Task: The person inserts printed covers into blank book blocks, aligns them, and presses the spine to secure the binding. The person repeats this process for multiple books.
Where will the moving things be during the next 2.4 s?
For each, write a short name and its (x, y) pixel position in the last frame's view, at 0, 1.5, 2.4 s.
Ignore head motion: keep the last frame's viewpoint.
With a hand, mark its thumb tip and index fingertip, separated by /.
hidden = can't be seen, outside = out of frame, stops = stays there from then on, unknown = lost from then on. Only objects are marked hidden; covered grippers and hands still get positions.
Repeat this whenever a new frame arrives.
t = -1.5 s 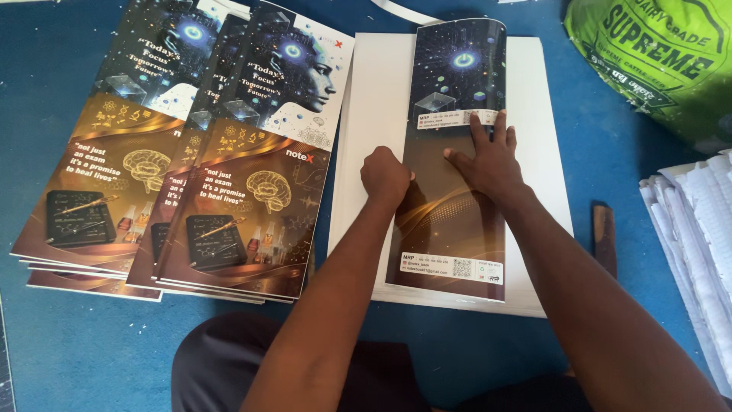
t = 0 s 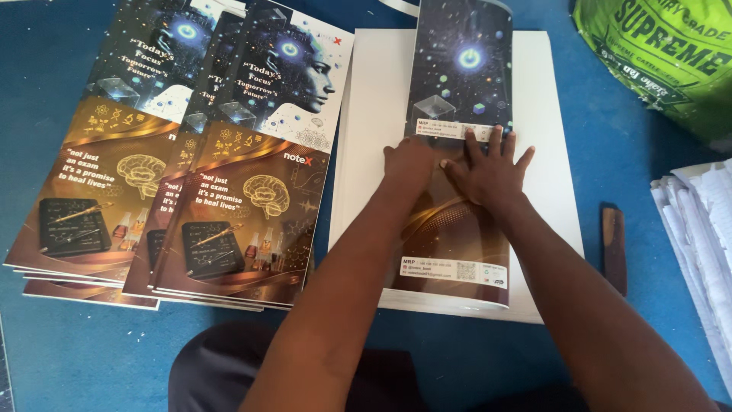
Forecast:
brown wooden creasing stick: (613, 248) (609, 258) (503, 191)
left hand: (424, 166)/(425, 158) (429, 204)/(439, 148) (428, 205)/(440, 149)
right hand: (445, 164)/(471, 129) (597, 256)/(611, 244) (509, 199)/(498, 177)

